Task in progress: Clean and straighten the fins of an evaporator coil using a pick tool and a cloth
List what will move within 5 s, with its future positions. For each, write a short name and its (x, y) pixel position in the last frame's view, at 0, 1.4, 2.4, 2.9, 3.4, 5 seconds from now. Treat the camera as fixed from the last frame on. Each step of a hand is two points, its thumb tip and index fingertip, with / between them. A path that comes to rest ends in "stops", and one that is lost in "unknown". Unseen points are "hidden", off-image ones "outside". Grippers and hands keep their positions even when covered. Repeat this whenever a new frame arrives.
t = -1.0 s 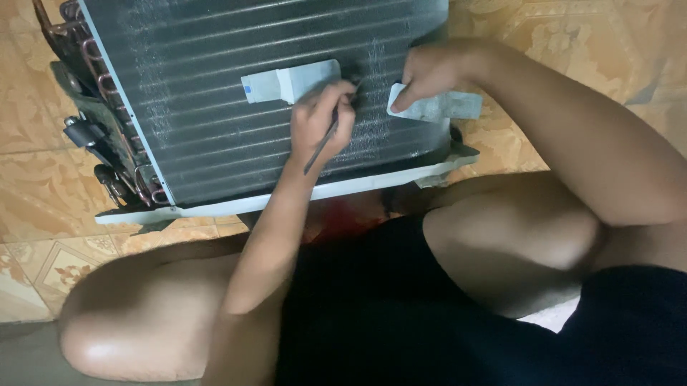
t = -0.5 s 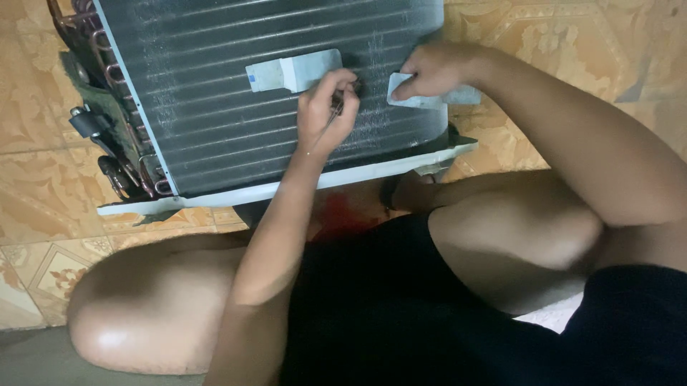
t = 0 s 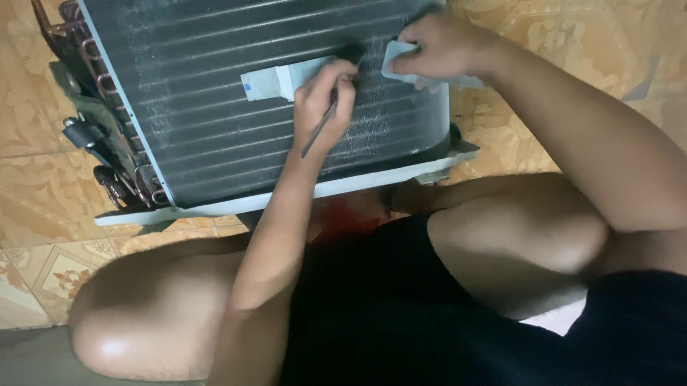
thin metal pick tool: (331, 109) (339, 95) stops
flat pale blue scraper: (427, 68) (390, 35) (378, 30) (376, 35) (383, 36) (386, 33)
left hand: (344, 77)/(355, 71) (350, 65)/(362, 62) (349, 67)/(363, 59) (349, 70)/(360, 62) (346, 72)/(353, 71) (348, 65)/(356, 57)
right hand: (391, 67)/(406, 73) (376, 43)/(409, 46) (371, 42)/(400, 51) (370, 47)/(389, 38) (375, 50)/(399, 47) (376, 46)/(400, 43)

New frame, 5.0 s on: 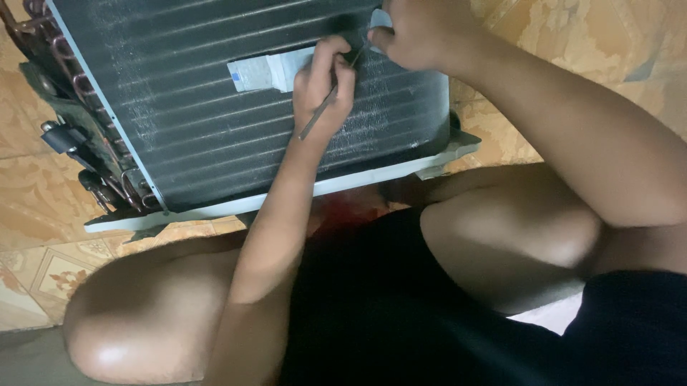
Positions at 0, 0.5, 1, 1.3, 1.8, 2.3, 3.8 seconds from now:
left hand: (342, 60)/(349, 51) (339, 61)/(349, 50) (342, 62)/(351, 53) (341, 62)/(351, 55) (342, 65)/(353, 57) (344, 64)/(356, 56) (343, 62)/(355, 63)
right hand: (371, 35)/(396, 31) (369, 33)/(393, 27) (368, 31)/(386, 18) (367, 31)/(385, 22) (367, 32)/(388, 25) (367, 31)/(387, 29) (368, 29)/(394, 26)

